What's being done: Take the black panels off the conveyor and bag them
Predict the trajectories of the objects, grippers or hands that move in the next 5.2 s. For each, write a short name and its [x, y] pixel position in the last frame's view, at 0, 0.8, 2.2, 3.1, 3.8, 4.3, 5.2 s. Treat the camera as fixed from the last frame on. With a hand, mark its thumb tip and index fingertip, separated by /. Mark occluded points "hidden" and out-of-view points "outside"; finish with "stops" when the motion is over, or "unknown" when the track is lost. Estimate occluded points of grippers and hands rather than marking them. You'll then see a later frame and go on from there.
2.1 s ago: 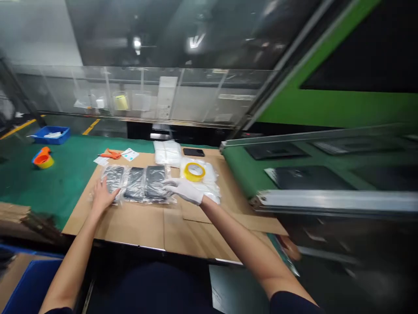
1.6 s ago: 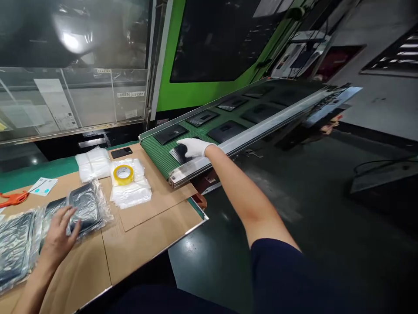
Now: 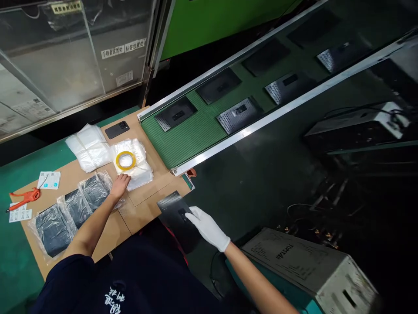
black perforated panel: [180, 221] [150, 197] [146, 186] [149, 171] [148, 183] [142, 180] [160, 205]
clear plastic bag: hidden [139, 179] [136, 177] [136, 177] [145, 192] [143, 194] [161, 206]
left hand: [129, 180]/[131, 177] [137, 177]/[137, 179] [123, 180]/[130, 172] [125, 175]/[132, 170] [126, 191]/[134, 188] [117, 189]/[130, 184] [110, 197]/[114, 196]
right hand: [186, 212]/[184, 213] [150, 187]/[150, 191] [149, 174]/[147, 177] [156, 177]/[151, 170] [165, 186]/[169, 188] [167, 194]/[170, 189] [161, 200]/[163, 202]

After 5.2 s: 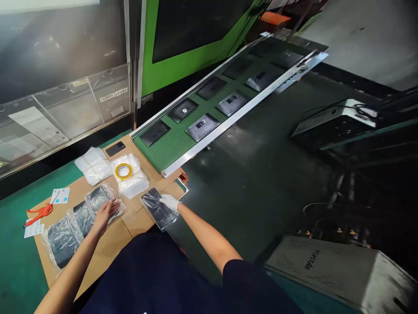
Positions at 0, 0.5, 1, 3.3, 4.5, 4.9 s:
black perforated panel: [157, 208] [162, 198] [166, 190] [166, 190] hidden hidden
black perforated panel: [154, 133] [154, 133] [154, 133] [125, 195] [122, 188] [123, 191]
clear plastic bag: [159, 209] [163, 200] [167, 191] [167, 191] hidden hidden
left hand: [113, 198]/[116, 200] [116, 204]/[118, 207] [126, 195]/[127, 200] [49, 252]/[123, 217] [63, 222]/[107, 206] [66, 225]/[107, 228]

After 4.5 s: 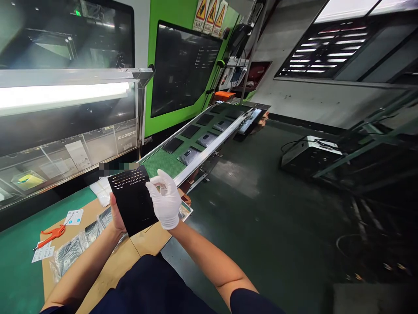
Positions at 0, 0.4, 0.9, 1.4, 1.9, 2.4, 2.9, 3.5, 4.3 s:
left hand: [108, 192]/[135, 184] [112, 191]/[138, 189] [113, 195]/[138, 191] [111, 193]/[138, 187] [109, 194]/[136, 187] [112, 193]/[139, 186] [113, 194]/[143, 188] [112, 194]/[142, 187] [117, 188]/[159, 194]
right hand: [149, 183]/[156, 170] [145, 185]/[159, 164] [149, 188]/[158, 176] [150, 188]/[156, 179] [147, 187]/[156, 175] [152, 185]/[160, 177] [152, 187]/[160, 177] [150, 188]/[160, 174] [161, 184]/[165, 174]

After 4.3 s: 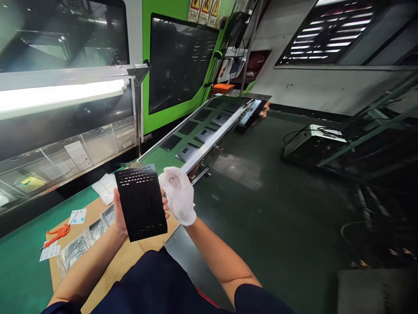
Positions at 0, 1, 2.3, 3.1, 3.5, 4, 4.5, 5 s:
black perforated panel: [141, 202] [147, 213] [144, 174] [172, 209] [165, 209] [167, 216] [168, 220] [167, 221]
left hand: [116, 186]/[157, 189] [120, 192]/[165, 204] [131, 167]/[150, 165] [142, 203]/[142, 201] [137, 199]/[138, 201] [145, 211]/[145, 206] [145, 210]/[145, 209] [143, 204]/[143, 207]
right hand: [159, 180]/[162, 170] [161, 180]/[159, 176] [159, 170]/[156, 172] [172, 203]/[181, 206] [168, 205]/[172, 208] [167, 212]/[171, 215] [168, 217]/[172, 218] [168, 217]/[172, 219]

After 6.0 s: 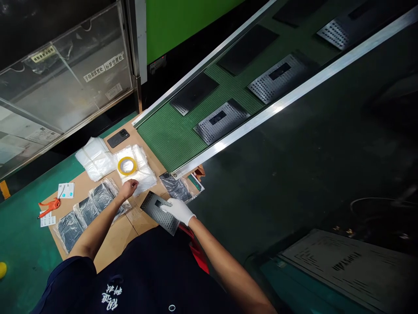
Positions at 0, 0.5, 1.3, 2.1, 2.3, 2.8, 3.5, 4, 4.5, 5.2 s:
black perforated panel: [161, 213] [154, 198] [155, 196] [151, 196] [149, 192] [147, 186] [136, 205] [127, 245] [122, 252] [124, 262]
clear plastic bag: [144, 181] [143, 180] [143, 181] [144, 181] [144, 180] [143, 182] [132, 207] [134, 234] [133, 243] [133, 247]
left hand: [137, 184]/[138, 185] [135, 183]/[136, 185] [131, 191]/[134, 184] [131, 196]/[141, 186] [132, 191]/[140, 183] [132, 185]/[139, 180] [123, 217]/[123, 209] [111, 241]/[121, 229] [100, 245]/[116, 230] [85, 258]/[112, 223]
right hand: [162, 207]/[167, 210] [155, 193]/[160, 197] [159, 190]/[163, 197] [154, 188]/[156, 193] [152, 185]/[156, 192] [156, 183]/[152, 182] [152, 208]/[149, 199] [146, 251]/[148, 227] [147, 259]/[153, 246] unknown

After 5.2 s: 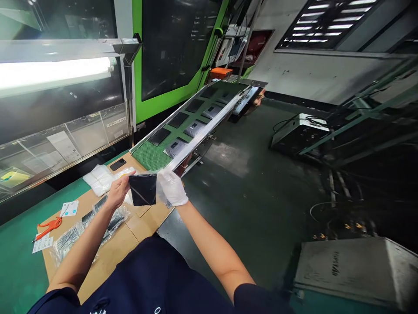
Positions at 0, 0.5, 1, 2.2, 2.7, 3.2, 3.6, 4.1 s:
black perforated panel: [167, 195] [167, 195] [167, 195] [167, 195] [165, 205] [153, 205] [150, 210] [152, 208]
black perforated panel: [143, 189] [143, 183] [158, 203] [164, 200] [162, 204] [152, 205] [149, 210] [151, 208]
clear plastic bag: [168, 196] [168, 196] [168, 196] [168, 196] [165, 206] [154, 207] [151, 211] [152, 210]
clear plastic bag: [145, 194] [146, 188] [162, 208] [165, 201] [163, 206] [152, 205] [150, 210] [151, 209]
left hand: [127, 176]/[135, 172] [128, 170]/[136, 169] [150, 176]/[152, 186] [160, 200]/[158, 202] [162, 203]/[159, 206] [152, 207]/[148, 208] [148, 217]/[144, 207] [144, 214]/[141, 211]

